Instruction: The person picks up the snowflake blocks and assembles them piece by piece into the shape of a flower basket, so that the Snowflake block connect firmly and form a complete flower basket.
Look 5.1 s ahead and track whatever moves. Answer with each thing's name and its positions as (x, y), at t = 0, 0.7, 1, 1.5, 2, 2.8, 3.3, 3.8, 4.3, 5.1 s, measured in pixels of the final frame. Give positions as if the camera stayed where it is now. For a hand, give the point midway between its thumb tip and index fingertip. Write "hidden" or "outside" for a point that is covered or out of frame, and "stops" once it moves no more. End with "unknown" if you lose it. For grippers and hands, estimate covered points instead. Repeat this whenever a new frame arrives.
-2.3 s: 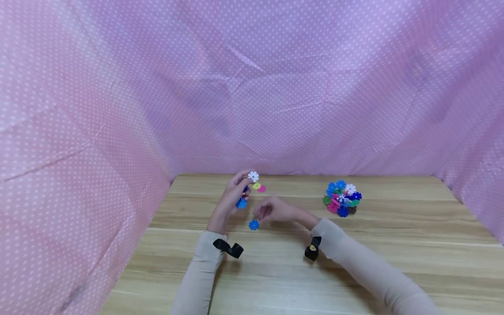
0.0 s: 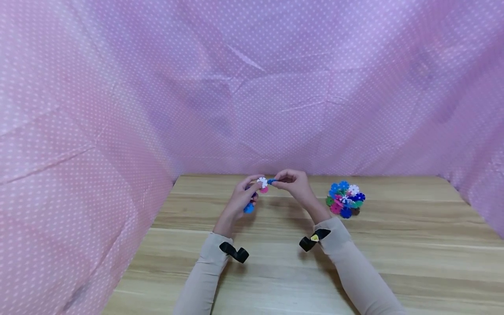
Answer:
multicolored snowflake block chain: (254, 195) (256, 194) (257, 194) (257, 198) (243, 194) (241, 193) (242, 194) (245, 197) stops
blue snowflake block: (271, 182) (272, 181) (272, 181) (270, 180) (263, 178) (252, 176) (254, 177) (258, 182) (262, 186) (263, 184)
pink snowflake block: (264, 190) (264, 190) (264, 190) (264, 190) (264, 190) (264, 190) (264, 192) (275, 198) (278, 188) (270, 183)
left hand: (261, 180) (263, 179) (263, 178) (265, 182) (248, 177) (247, 176) (249, 177) (253, 181) (258, 185) (258, 184)
right hand: (272, 182) (272, 181) (272, 181) (270, 181) (264, 183) (262, 190) (263, 194) (273, 197) (277, 185) (269, 182)

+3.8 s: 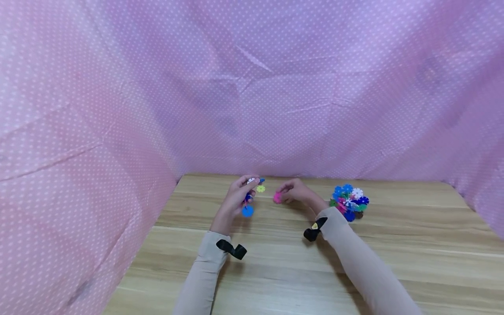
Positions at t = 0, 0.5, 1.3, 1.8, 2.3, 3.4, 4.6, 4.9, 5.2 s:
multicolored snowflake block chain: (248, 196) (251, 198) (251, 196) (251, 196) (252, 197) (236, 193) (236, 195) (238, 195) (241, 196)
pink snowflake block: (278, 198) (282, 187) (274, 182) (273, 183) (273, 183) (251, 174) (252, 176) (254, 177) (257, 179)
blue snowflake block: (249, 198) (249, 198) (249, 198) (249, 198) (249, 198) (249, 198) (252, 201) (256, 203) (263, 205)
left hand: (257, 180) (261, 184) (262, 183) (262, 183) (264, 183) (247, 176) (247, 179) (249, 179) (253, 180)
right hand: (276, 198) (281, 186) (273, 182) (273, 180) (274, 180) (256, 191) (250, 203) (256, 204) (261, 203)

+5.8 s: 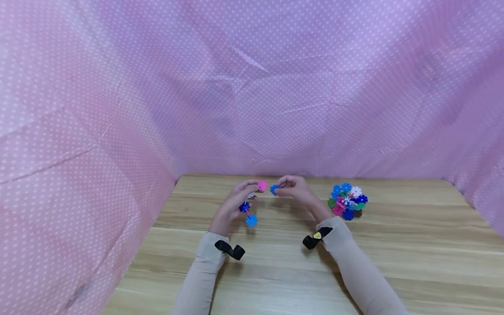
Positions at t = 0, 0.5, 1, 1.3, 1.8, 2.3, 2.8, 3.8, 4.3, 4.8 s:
multicolored snowflake block chain: (247, 202) (250, 203) (253, 203) (255, 205) (247, 206) (237, 200) (235, 199) (241, 205) (246, 205) (248, 208)
pink snowflake block: (262, 186) (264, 187) (268, 186) (268, 187) (251, 184) (241, 177) (240, 177) (249, 183) (256, 186) (257, 188)
blue snowflake block: (275, 189) (274, 187) (275, 186) (275, 187) (261, 184) (248, 181) (249, 177) (258, 185) (264, 187) (266, 189)
yellow snowflake block: (259, 189) (259, 189) (259, 189) (259, 189) (259, 189) (259, 189) (258, 188) (273, 200) (276, 187) (275, 189)
left hand: (258, 186) (259, 186) (263, 185) (265, 188) (257, 187) (245, 179) (244, 178) (253, 185) (258, 188) (260, 190)
right hand: (274, 191) (274, 189) (275, 188) (274, 189) (270, 188) (261, 192) (257, 190) (271, 200) (276, 187) (274, 187)

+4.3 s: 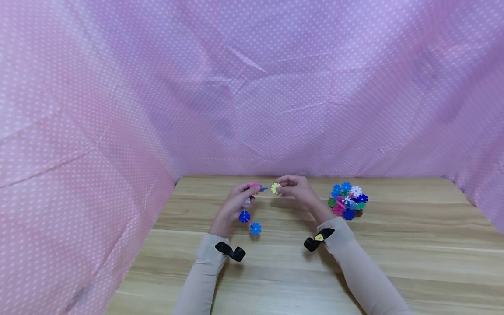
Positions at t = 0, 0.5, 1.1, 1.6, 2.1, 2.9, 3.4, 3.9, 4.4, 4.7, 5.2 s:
multicolored snowflake block chain: (246, 207) (247, 209) (249, 210) (248, 211) (250, 209) (250, 208) (249, 208) (250, 209) (255, 207) (260, 199) (273, 198)
blue snowflake block: hidden hidden hidden hidden hidden hidden hidden hidden hidden (265, 194) (278, 193)
pink snowflake block: (255, 186) (256, 188) (257, 190) (257, 190) (258, 188) (258, 188) (258, 187) (259, 189) (263, 191) (271, 188) (284, 187)
blue snowflake block: (264, 188) (265, 190) (266, 191) (266, 191) (267, 189) (266, 188) (267, 188) (267, 190) (270, 192) (277, 189) (290, 188)
yellow snowflake block: (276, 188) (274, 190) (273, 191) (273, 191) (273, 189) (273, 188) (273, 189) (273, 191) (277, 192) (284, 189) (298, 188)
left hand: (258, 189) (260, 190) (262, 193) (263, 193) (263, 191) (263, 190) (264, 189) (265, 192) (267, 197) (266, 210) (278, 220)
right hand: (276, 188) (274, 188) (272, 188) (273, 187) (273, 186) (273, 185) (273, 185) (274, 189) (276, 190) (283, 186) (297, 186)

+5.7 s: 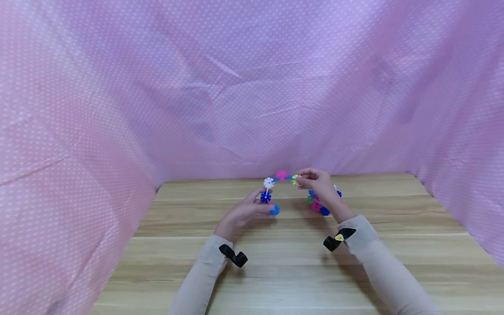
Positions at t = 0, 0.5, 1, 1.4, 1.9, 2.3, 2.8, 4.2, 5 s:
multicolored snowflake block chain: (269, 183) (292, 170) (316, 169) (324, 175) (328, 177) stops
blue snowflake block: (276, 179) (299, 167) (327, 169) (334, 175) (339, 180) (339, 180) stops
pink snowflake block: (282, 176) (306, 167) (334, 169) (342, 175) (345, 181) stops
blue snowflake block: (289, 178) (313, 169) (338, 174) (345, 181) (347, 186) (348, 188) hidden hidden hidden
yellow snowflake block: (296, 179) (320, 174) (342, 179) (349, 185) (349, 190) stops
left hand: (271, 201) (288, 200) (300, 189) (305, 191) stops
right hand: (296, 177) (321, 172) (344, 178) (350, 186) (351, 193) stops

